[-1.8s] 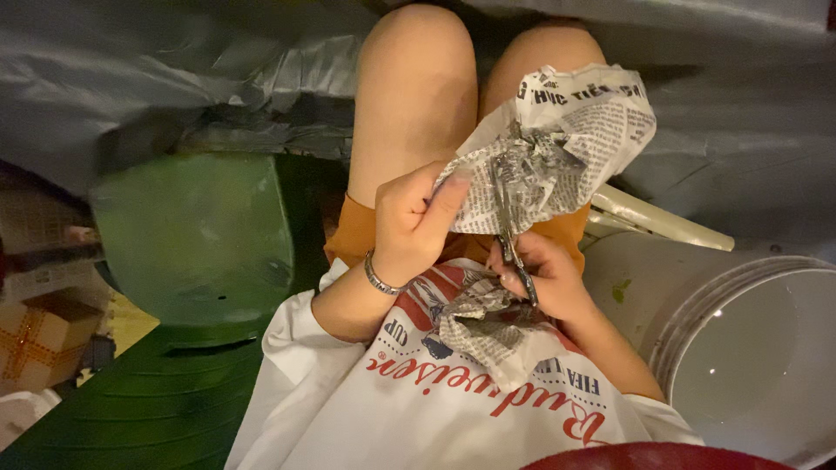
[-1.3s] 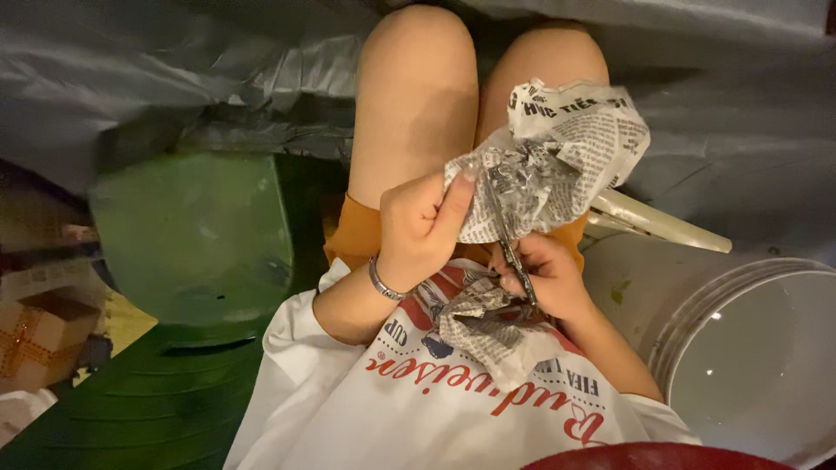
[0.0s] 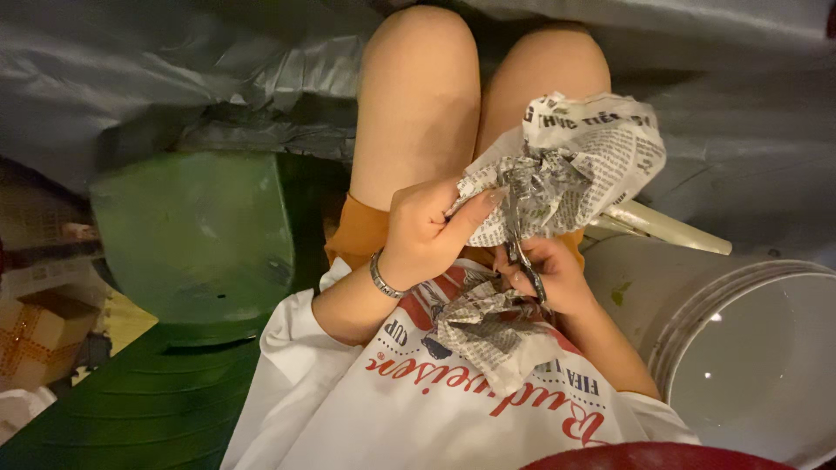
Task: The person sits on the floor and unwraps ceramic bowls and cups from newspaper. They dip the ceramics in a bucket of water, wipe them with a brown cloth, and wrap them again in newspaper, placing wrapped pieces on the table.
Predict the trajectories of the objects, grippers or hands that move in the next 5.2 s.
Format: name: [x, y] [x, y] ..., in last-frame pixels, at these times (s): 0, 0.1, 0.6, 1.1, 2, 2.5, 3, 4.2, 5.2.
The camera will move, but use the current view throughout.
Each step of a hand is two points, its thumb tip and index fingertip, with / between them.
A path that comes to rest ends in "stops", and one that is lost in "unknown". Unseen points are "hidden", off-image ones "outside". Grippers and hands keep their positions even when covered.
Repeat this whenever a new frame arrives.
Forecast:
newspaper sheet with bold headline: [559, 170] [558, 172] [560, 168] [564, 171] [494, 114] [512, 136] [538, 150] [425, 86] [536, 124]
black-handled scissors: [517, 245] [517, 245] [514, 236] [515, 236] [496, 217] [488, 220] [473, 224] stops
crumpled newspaper strip: [492, 336] [492, 336] [492, 336] [492, 336] [500, 293] [483, 276] [541, 316] [606, 197] [529, 95]
left hand: [493, 194]/[473, 206] [490, 198]/[484, 201] [492, 194]/[488, 196] [489, 192]/[484, 197] [400, 150]/[405, 147] [420, 162]/[421, 152] [454, 179]/[455, 164] [337, 131]/[338, 108] [426, 163]/[420, 150]
right hand: [508, 280]/[500, 261] [512, 280]/[502, 259] [509, 273]/[503, 261] [507, 274]/[503, 266] [501, 230]/[506, 212] [475, 224]/[494, 222] [528, 240]/[564, 223] [739, 191]/[633, 209] [810, 325]/outside

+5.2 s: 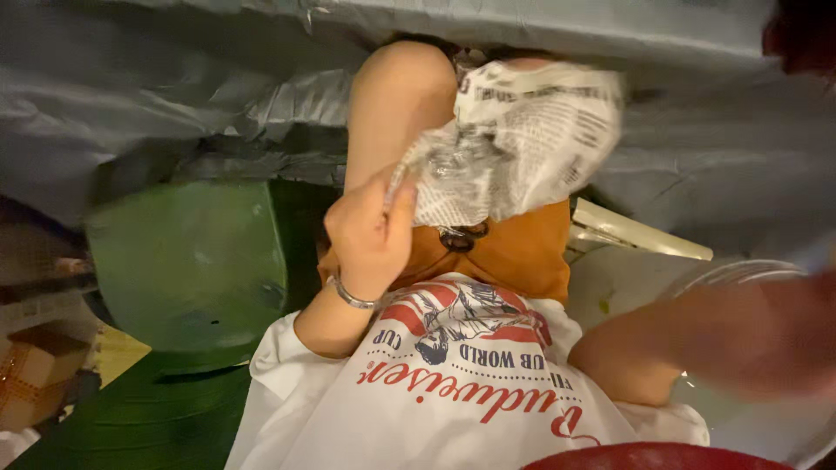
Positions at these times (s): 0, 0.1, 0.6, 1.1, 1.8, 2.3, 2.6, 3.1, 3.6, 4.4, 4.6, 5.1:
newspaper sheet with bold headline: [512, 141] [515, 148] [516, 201] [519, 213] [479, 228] [484, 199] [502, 199] [548, 155] [510, 148] [480, 141] [463, 123] [471, 152]
left hand: [411, 182]/[405, 170] [435, 200]/[428, 186] [461, 227]/[467, 216] [442, 237]/[472, 229] [406, 216]/[417, 200] [375, 215]/[377, 196] [367, 165]/[344, 166] [355, 144]/[381, 82] [438, 215]/[431, 187] [335, 117]/[345, 113] [337, 125]/[345, 126] [400, 170]/[374, 140]
right hand: [777, 316]/outside [608, 289]/[651, 259] [536, 207]/[536, 188] [582, 339]/[554, 199] [535, 248]/[544, 228] [600, 224]/[603, 198] [647, 168]/[650, 174] [700, 99]/[677, 82] [646, 98]/[622, 87] [610, 159]/[603, 129] [600, 220]/[584, 140] [536, 216]/[537, 190]

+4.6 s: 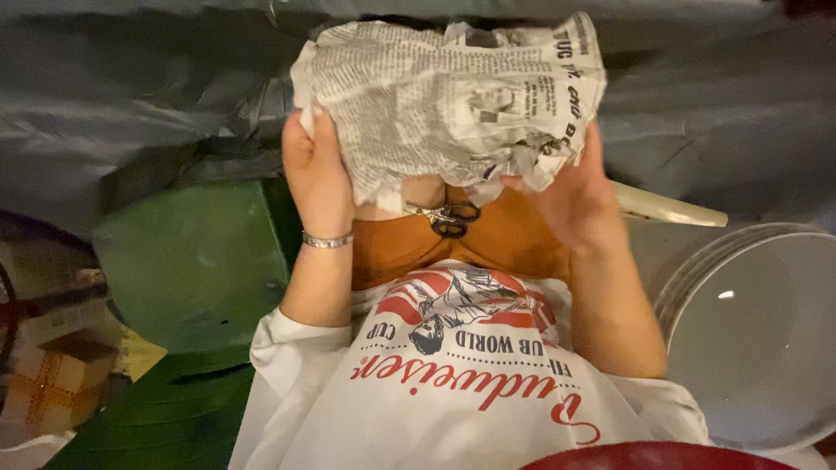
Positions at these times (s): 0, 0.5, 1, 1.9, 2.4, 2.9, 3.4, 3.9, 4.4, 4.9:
newspaper sheet with bold headline: [451, 104] [459, 135] [433, 261] [392, 225] [408, 217] [420, 219] [437, 230] [466, 257] [477, 264] [473, 266]
black-handled scissors: [441, 215] [441, 215] hidden hidden [456, 240] [477, 233] [503, 249] [581, 309] [538, 310] [540, 304]
left hand: [325, 118]/[334, 118] [384, 160]/[352, 132] [486, 237]/[464, 214] [372, 185]/[365, 186] [375, 178]/[372, 188] [376, 181]/[377, 191] [400, 197]/[392, 206] [406, 194]/[400, 203] [460, 217]/[440, 221] [480, 277]/[472, 222]
right hand: [597, 194]/[576, 112] [534, 195]/[532, 168] [498, 255]/[496, 239] [459, 220]/[457, 202] [456, 248]/[461, 217] [478, 241]/[487, 218] [516, 260]/[514, 227] [601, 336]/[585, 254] [572, 356]/[537, 292] [573, 361]/[537, 300]

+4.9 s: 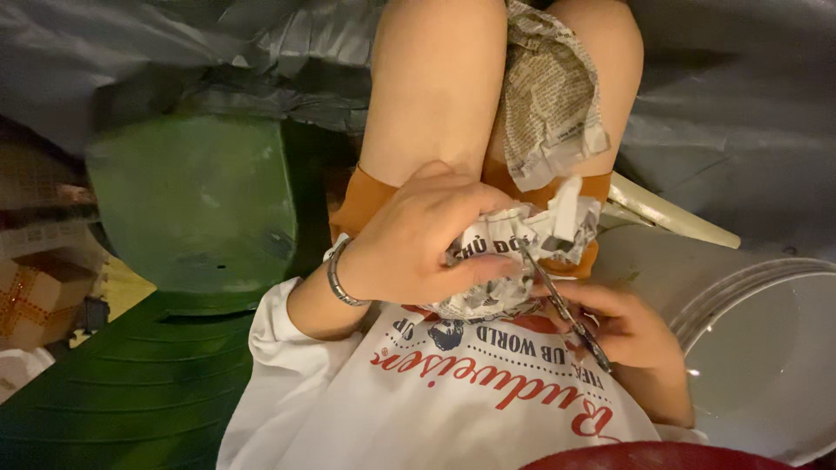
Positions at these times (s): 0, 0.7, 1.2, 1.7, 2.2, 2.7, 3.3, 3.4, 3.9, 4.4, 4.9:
newspaper sheet with bold headline: [503, 255] [516, 262] [514, 258] [510, 253] [509, 253] [509, 256] [463, 190] [475, 199] [512, 254] [540, 222] [575, 223]
black-handled scissors: [559, 303] [559, 297] [553, 288] [545, 277] [543, 266] [545, 265] [534, 219] [523, 236] hidden hidden hidden
left hand: [508, 267]/[512, 209] [526, 280]/[557, 175] [523, 267]/[541, 148] [523, 265]/[530, 133] [524, 263]/[528, 130] [519, 255]/[517, 122] [451, 208]/[443, 140] [456, 219]/[452, 145] [505, 277]/[537, 226] [500, 237]/[523, 136] [468, 274]/[498, 235]
right hand: [569, 360]/[542, 295] [567, 350]/[538, 291] [558, 328]/[530, 282] [556, 316]/[526, 276] [551, 317]/[523, 278] [546, 307]/[526, 266] [538, 227]/[540, 214] [541, 233]/[541, 219] [704, 302]/[701, 209] [618, 216]/[626, 195] [682, 170]/[678, 134]

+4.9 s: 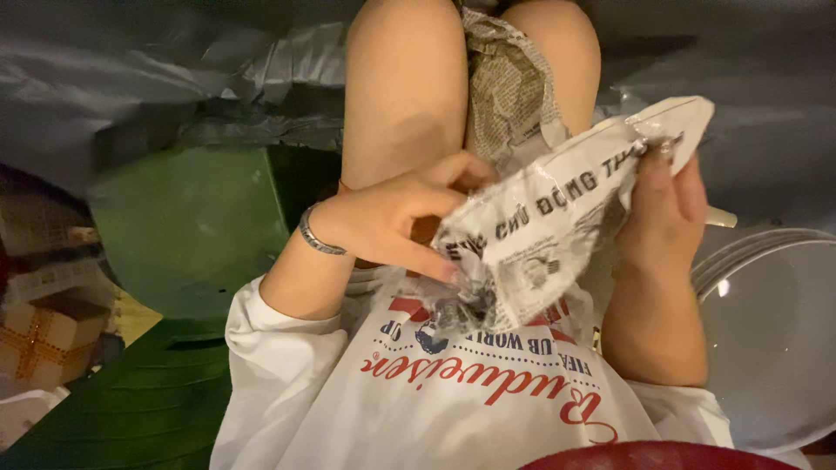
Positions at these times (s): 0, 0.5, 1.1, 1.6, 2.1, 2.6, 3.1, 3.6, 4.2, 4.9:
newspaper sheet with bold headline: [555, 215] [550, 181] [590, 194] [533, 259] [483, 241] [486, 238] [483, 192] [487, 195] [455, 190] [479, 127]
left hand: [453, 275]/[478, 234] [392, 117]/[398, 114] [498, 261]/[522, 198] [437, 163]/[439, 174] [385, 230]/[417, 220] [410, 179]/[406, 156] [408, 159]/[402, 133] [429, 255]/[472, 218] [376, 227]/[399, 192] [382, 135]/[363, 161]
right hand: [657, 153]/[650, 119] [624, 177]/[655, 141] [673, 145]/[720, 112] [670, 285]/[699, 297] [548, 292]/[531, 257] [556, 280]/[526, 233] [550, 257]/[533, 230] [530, 248]/[511, 227] [535, 261]/[510, 220] [548, 130]/[561, 135]

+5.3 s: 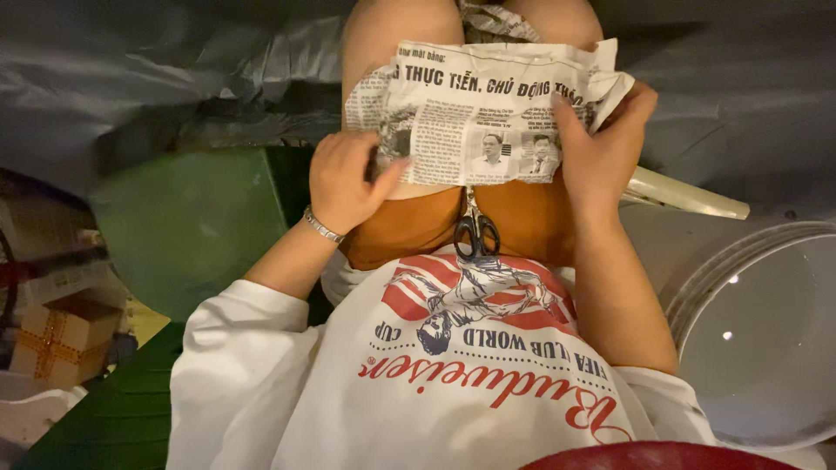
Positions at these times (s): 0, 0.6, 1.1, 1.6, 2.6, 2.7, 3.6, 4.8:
newspaper sheet with bold headline: [486, 115] [481, 119] [483, 122] [424, 139] [426, 138] [425, 133] [426, 126] [433, 132]
small newspaper scrap with portrait: hidden hidden hidden hidden [471, 279] [463, 276] [749, 54] hidden
left hand: [405, 159]/[376, 135] [375, 127]/[363, 130] [402, 149]/[370, 112] [431, 227]/[446, 217] [404, 228]/[415, 214] [403, 225]/[414, 214] [406, 221]/[423, 210] [404, 121]/[380, 102]
right hand: [558, 103]/[610, 85] [595, 158]/[594, 159] [548, 216]/[544, 205] [500, 280]/[492, 263] [475, 228]/[453, 219] [484, 249]/[457, 230] [671, 149]/[695, 130] [467, 139]/[484, 131]

